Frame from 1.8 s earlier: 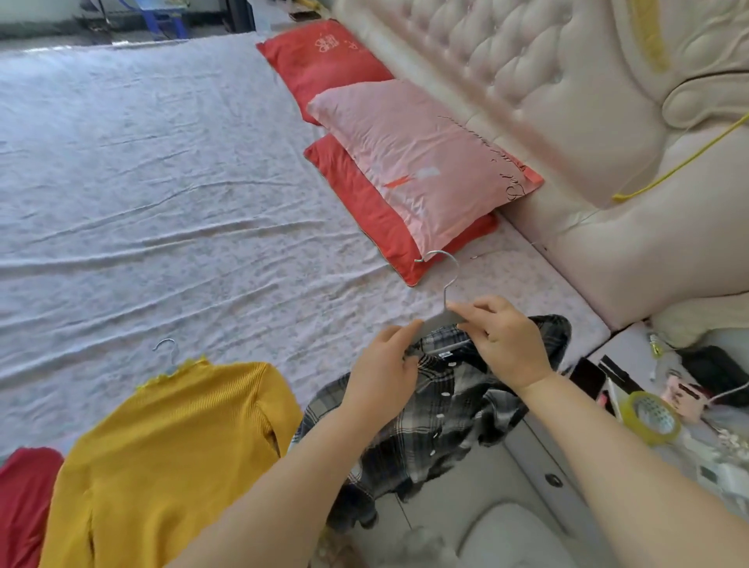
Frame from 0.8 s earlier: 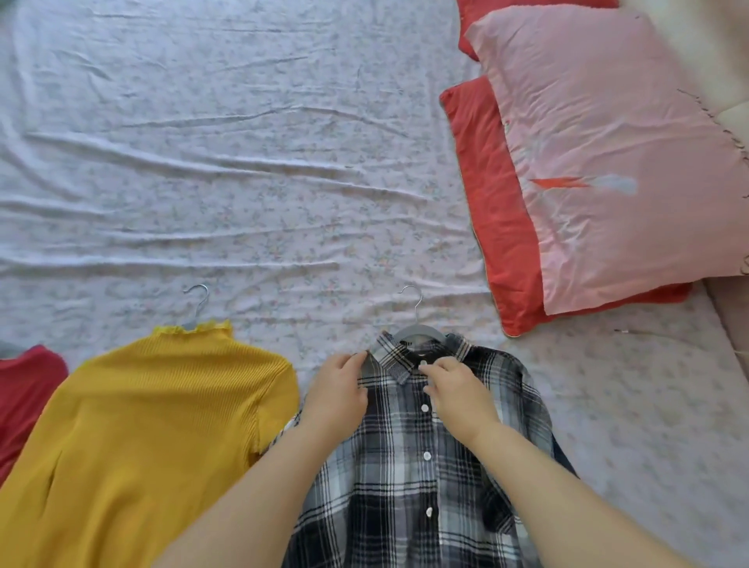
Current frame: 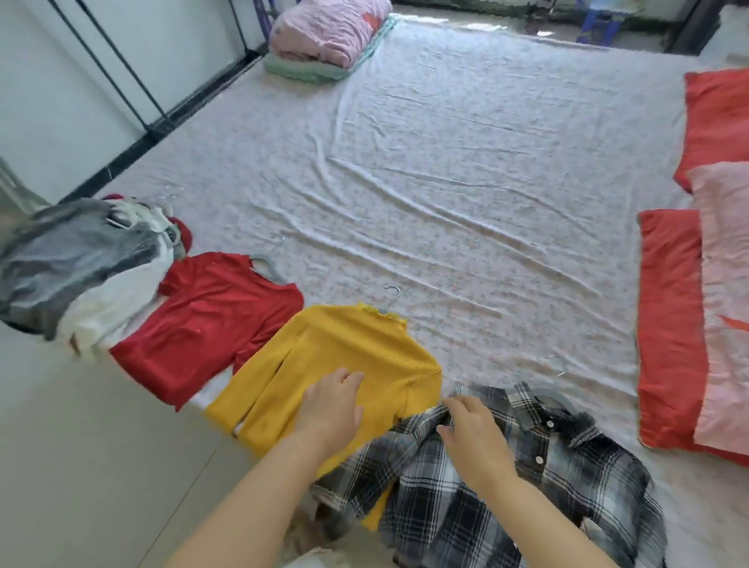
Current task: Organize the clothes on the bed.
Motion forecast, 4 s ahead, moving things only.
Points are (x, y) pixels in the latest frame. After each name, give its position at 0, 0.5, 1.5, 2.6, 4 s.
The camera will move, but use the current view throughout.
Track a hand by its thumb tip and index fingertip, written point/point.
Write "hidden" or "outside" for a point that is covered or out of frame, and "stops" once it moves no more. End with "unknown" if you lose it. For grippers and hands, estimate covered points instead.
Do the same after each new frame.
heather gray T-shirt: (73, 258) (73, 258) (73, 258) (89, 270) outside
left hand: (365, 394)/(364, 360) (105, 425)/(110, 392) outside (47, 208)/(61, 199) outside
right hand: (437, 418)/(441, 388) (215, 403)/(226, 373) (25, 276)/(38, 261) (112, 211)/(126, 208) outside

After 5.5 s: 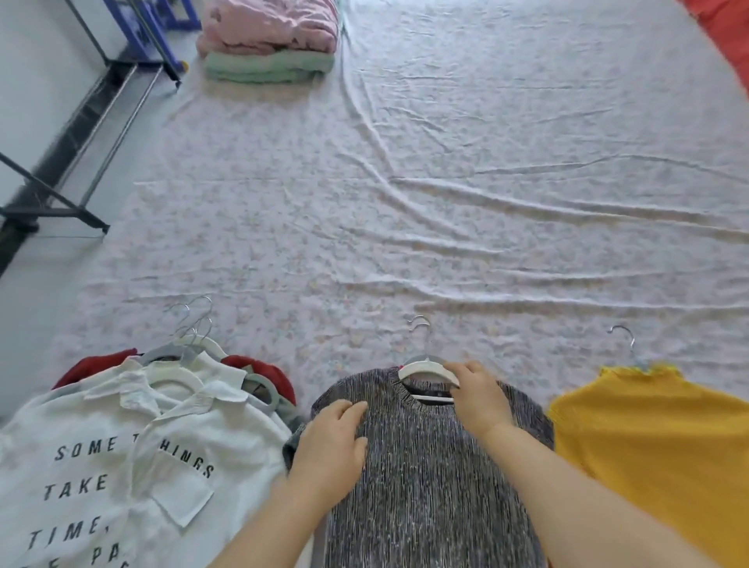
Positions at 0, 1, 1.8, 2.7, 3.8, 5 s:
heather gray T-shirt: (421, 480) (448, 445) stops
white shirt with black lettering: (135, 480) (183, 513) (153, 522) outside hidden outside
left hand: (365, 424)/(366, 386) (94, 447)/(111, 408) (54, 425)/(64, 384) outside unknown
right hand: (460, 385)/(441, 359) (171, 422)/(176, 397) (148, 413)/(129, 392) unknown

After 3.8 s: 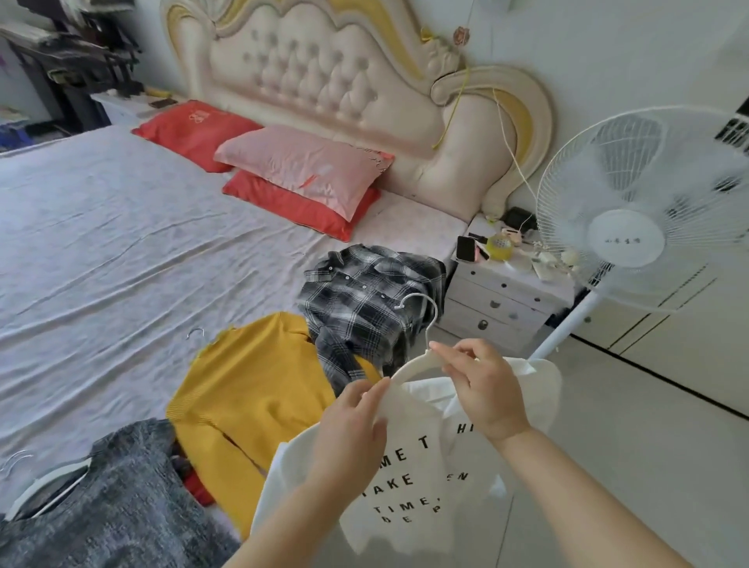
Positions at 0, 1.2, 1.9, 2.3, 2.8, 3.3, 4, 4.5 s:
white shirt with black lettering: (410, 468) (397, 243) (367, 266) (345, 328) stops
left hand: (381, 409)/(388, 365) (376, 226)/(367, 212) (328, 231)/(317, 225) (294, 238)/(279, 237) (257, 366)/(224, 384) outside unknown
right hand: (448, 358)/(433, 340) (388, 199)/(380, 198) (334, 226)/(323, 226) (313, 228)/(303, 228) (262, 298)/(240, 300) (187, 509)/(151, 521) outside outside

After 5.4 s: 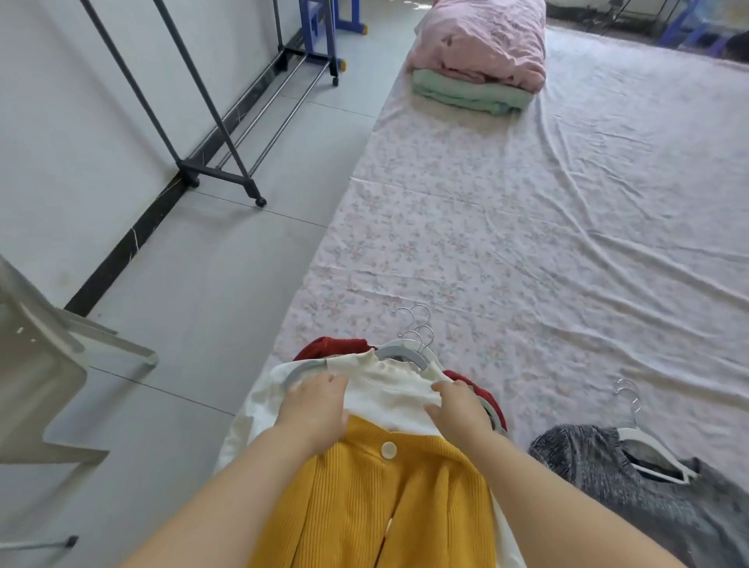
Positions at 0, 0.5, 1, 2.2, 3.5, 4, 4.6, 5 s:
yellow buttoned knit top with white neck: (386, 492) (386, 471) (388, 478) outside outside outside outside outside
left hand: (353, 400)/(347, 372) (351, 375)/(349, 353) (370, 363)/(370, 332) unknown
right hand: (426, 400)/(432, 380) (412, 356)/(411, 350) (410, 395)/(406, 373) unknown

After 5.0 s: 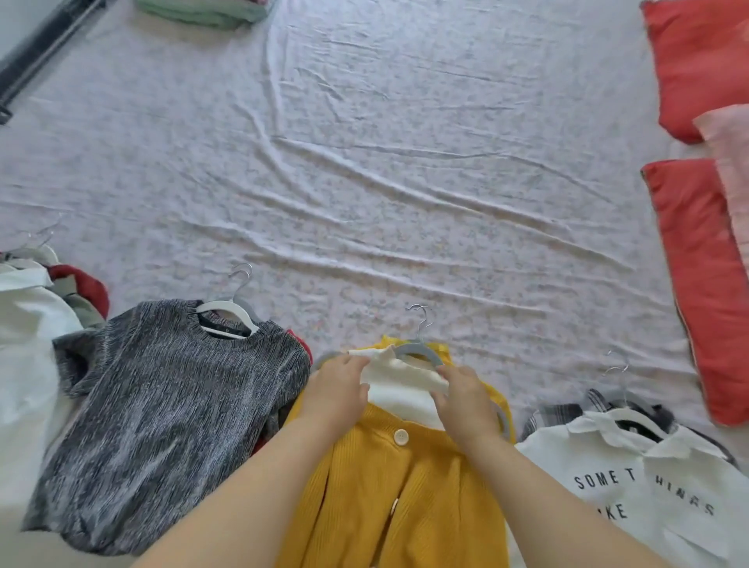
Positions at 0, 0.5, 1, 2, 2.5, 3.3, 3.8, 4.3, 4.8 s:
yellow buttoned knit top with white neck: (398, 480) (375, 469) stops
plain white collared shirt: (26, 375) (26, 375) (26, 375) (26, 375) (26, 375) outside outside outside outside
left hand: (366, 376)/(368, 348) (300, 400)/(296, 372) outside outside outside outside outside outside outside
right hand: (434, 385)/(437, 363) (388, 413)/(393, 379) (184, 495)/(192, 442) outside outside outside outside outside unknown

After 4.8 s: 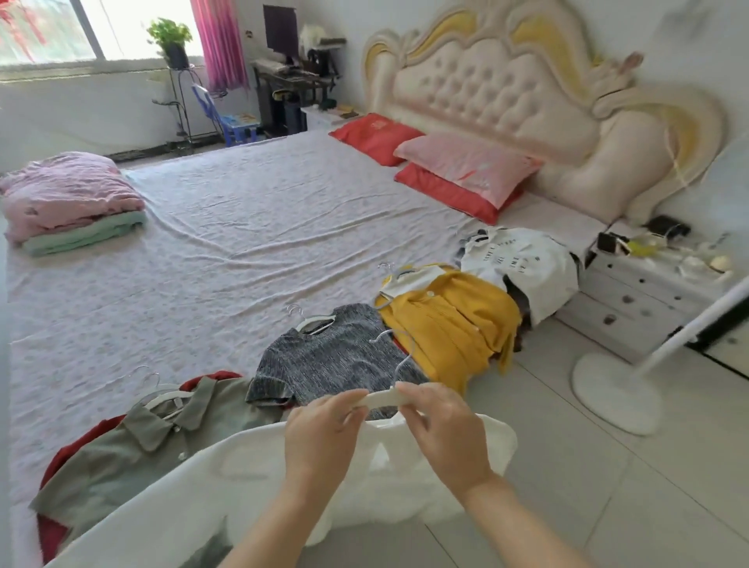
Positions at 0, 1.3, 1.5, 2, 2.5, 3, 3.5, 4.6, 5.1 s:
plain white collared shirt: (369, 480) (595, 317) (616, 293) (593, 238) (554, 217) (524, 228) (525, 229) (525, 229) hidden
left hand: (364, 403)/(366, 390) (590, 253)/(596, 242) (607, 235)/(610, 225) (578, 203)/(577, 194) (535, 191)/(532, 184) (500, 207)/(488, 204) (494, 211)/(480, 209) (501, 357)/(477, 363) (405, 437)/(375, 449)
right hand: (402, 404)/(396, 382) (620, 254)/(613, 244) (632, 238)/(626, 227) (598, 200)/(591, 195) (548, 187)/(541, 183) (502, 207)/(493, 207) (507, 216)/(498, 216) (481, 312)/(459, 315) (398, 372)/(374, 376)

